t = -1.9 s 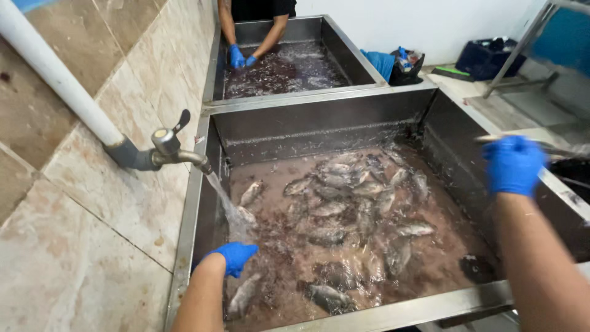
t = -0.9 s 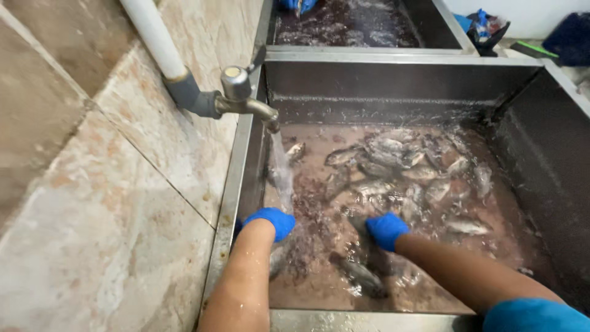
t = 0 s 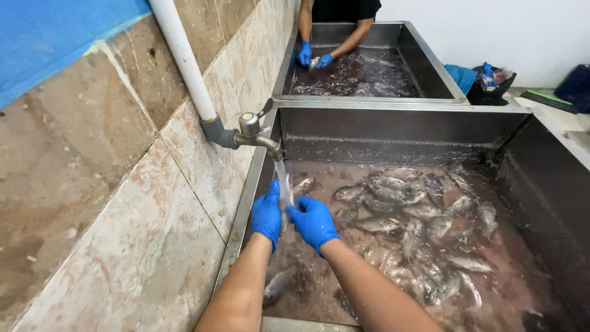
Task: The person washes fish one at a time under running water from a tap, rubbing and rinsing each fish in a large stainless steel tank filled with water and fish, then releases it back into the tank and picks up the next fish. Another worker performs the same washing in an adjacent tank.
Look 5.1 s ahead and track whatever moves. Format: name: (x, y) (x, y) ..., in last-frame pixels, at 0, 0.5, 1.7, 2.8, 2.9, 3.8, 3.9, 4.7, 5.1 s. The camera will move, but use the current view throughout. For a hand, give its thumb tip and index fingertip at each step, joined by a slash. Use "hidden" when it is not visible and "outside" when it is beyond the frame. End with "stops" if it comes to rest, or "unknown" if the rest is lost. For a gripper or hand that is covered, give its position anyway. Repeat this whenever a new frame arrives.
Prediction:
small silver-grey fish: (287, 199) (300, 206) (296, 203) (304, 196) (305, 197) (293, 203) (292, 204) (293, 201) (301, 200)
left hand: (276, 184)/(284, 195) (300, 210)/(303, 226) (299, 210)/(309, 216) (307, 214)/(308, 213) (301, 207)/(303, 216) (288, 205)/(287, 215) (287, 206)/(288, 217) (282, 213)/(279, 211) (285, 200)/(277, 207)
right hand: (288, 208)/(290, 208) (302, 206)/(306, 211) (300, 211)/(305, 211) (306, 205)/(309, 209) (305, 205)/(305, 208) (284, 218)/(281, 215) (284, 220)/(281, 220) (282, 217)/(279, 222) (288, 215)/(290, 226)

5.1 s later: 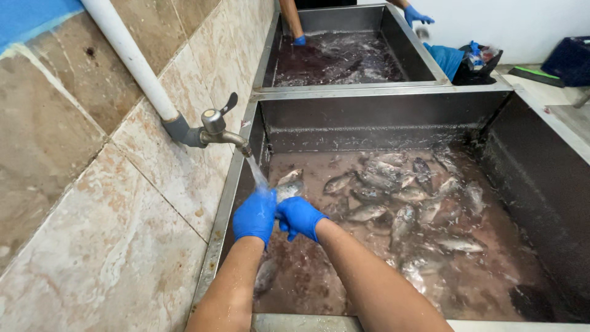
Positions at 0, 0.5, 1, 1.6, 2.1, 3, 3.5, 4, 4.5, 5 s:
small silver-grey fish: (286, 194) (280, 202) (270, 198) (278, 200) (277, 190) (280, 183) (544, 187) hidden hidden hidden
small silver-grey fish: hidden hidden hidden hidden hidden hidden hidden hidden (418, 277) (333, 230)
left hand: (271, 195)/(265, 201) (273, 199)/(275, 205) (269, 191)/(270, 198) (273, 199)/(281, 190) (270, 187)/(277, 194) (275, 199)/(279, 210) (286, 229)/(279, 240) (286, 233)/(276, 245) (285, 235)/(274, 237) (297, 216)/(292, 235)
right hand: (276, 209)/(278, 219) (281, 212)/(288, 225) (284, 195)/(286, 195) (283, 194)/(280, 201) (277, 197)/(282, 196) (275, 187)/(281, 192) (549, 190)/(528, 196) (540, 201)/(536, 197) (424, 290)/(417, 271) (335, 243)/(333, 233)

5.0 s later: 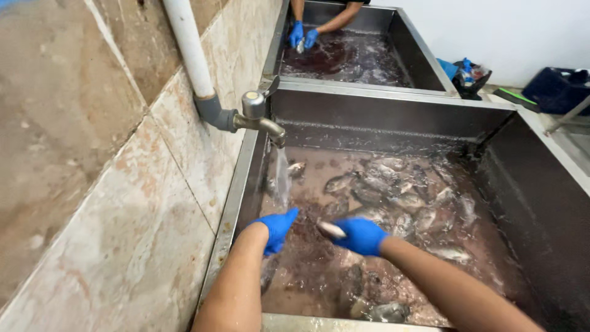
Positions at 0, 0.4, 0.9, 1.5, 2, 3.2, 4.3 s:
small silver-grey fish: (332, 230) (281, 180) (285, 197) (281, 193) (291, 196) (289, 181) (283, 189)
left hand: (295, 212)/(287, 231) (267, 176)/(277, 180) (286, 196)/(292, 204) (285, 197)/(289, 202) (294, 208)/(303, 207) (281, 195)/(285, 202) (274, 187)/(273, 199)
right hand: (333, 243)/(331, 232) (299, 186)/(305, 171) (283, 201)/(291, 202) (285, 204)/(291, 202) (297, 202)/(292, 199) (291, 192)/(295, 177) (273, 207)/(268, 210)

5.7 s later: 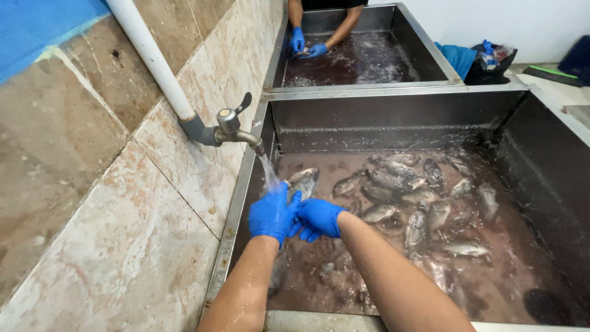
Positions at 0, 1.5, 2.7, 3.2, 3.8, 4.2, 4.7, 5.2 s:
small silver-grey fish: (301, 191) (291, 187) (482, 183) hidden hidden hidden hidden hidden
small silver-grey fish: hidden hidden hidden hidden hidden (323, 218) (296, 215) (277, 196)
left hand: (298, 194)/(286, 186) (279, 190)/(284, 192) (290, 225)/(283, 228) (296, 230)/(284, 244) (301, 231)/(292, 235) (305, 234)/(299, 244) (297, 193)/(304, 212) (265, 177)/(277, 185)
right hand: (295, 210)/(288, 219) (287, 200)/(293, 198) (495, 185)/(483, 183) (558, 184)/(544, 180) (372, 267)/(368, 259) (318, 210)/(318, 226) (307, 181)/(284, 195) (282, 196)/(284, 202)

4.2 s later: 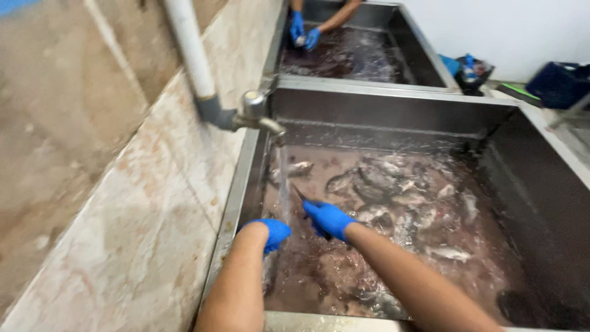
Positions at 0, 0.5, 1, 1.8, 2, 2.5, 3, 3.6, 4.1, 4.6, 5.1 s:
small silver-grey fish: (313, 214) (288, 209) (270, 188) (272, 183) (272, 182) (283, 189) (286, 198) (291, 181) (288, 183) (279, 177) (281, 185)
left hand: (294, 229)/(286, 238) (291, 187)/(296, 207) (259, 167)/(269, 177) (278, 187)/(284, 189) (280, 190)/(287, 194) (287, 199)/(295, 199) (288, 196)/(294, 199) (286, 196)/(282, 183) (280, 194)/(286, 200) (272, 177)/(286, 182) (278, 184)/(279, 196)
right hand: (309, 205)/(308, 221) (302, 176)/(278, 188) (275, 189)/(277, 195) (278, 198)/(282, 189) (279, 198)/(286, 194) (286, 194)/(290, 194) (289, 186)/(294, 187) (293, 189)/(296, 192) (288, 189)/(292, 187) (279, 193)/(283, 181) (275, 204)/(273, 205)

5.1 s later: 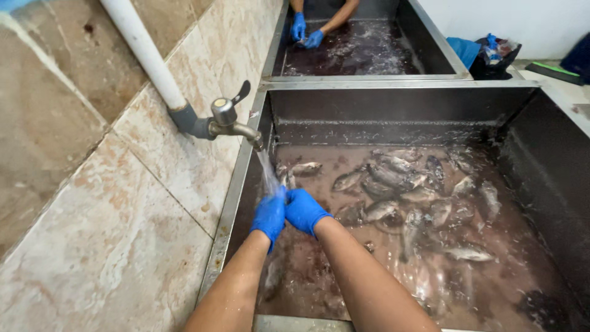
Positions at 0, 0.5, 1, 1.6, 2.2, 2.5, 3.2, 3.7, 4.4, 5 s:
small silver-grey fish: (287, 187) (288, 175) (289, 176) (290, 183) (275, 188) (283, 184) (351, 187) hidden hidden hidden
small grey fish: (274, 275) (274, 275) (274, 275) (274, 275) (274, 275) (274, 275) (274, 275) (274, 275) (274, 275) (286, 287)
left hand: (283, 186)/(286, 197) (279, 183)/(276, 180) (277, 180)/(277, 182) (289, 203)/(283, 184) (267, 184)/(270, 180) (279, 185)/(283, 190) (275, 197)/(273, 203) (282, 222)/(273, 232) (274, 234)/(274, 235) (282, 223)/(280, 226)
right hand: (281, 206)/(280, 207) (280, 195)/(277, 199) (289, 193)/(284, 199) (288, 196)/(288, 207) (284, 184)/(292, 189) (285, 189)/(288, 187) (363, 188)/(355, 193) outside (322, 286)/(300, 248) (305, 295)/(308, 289)

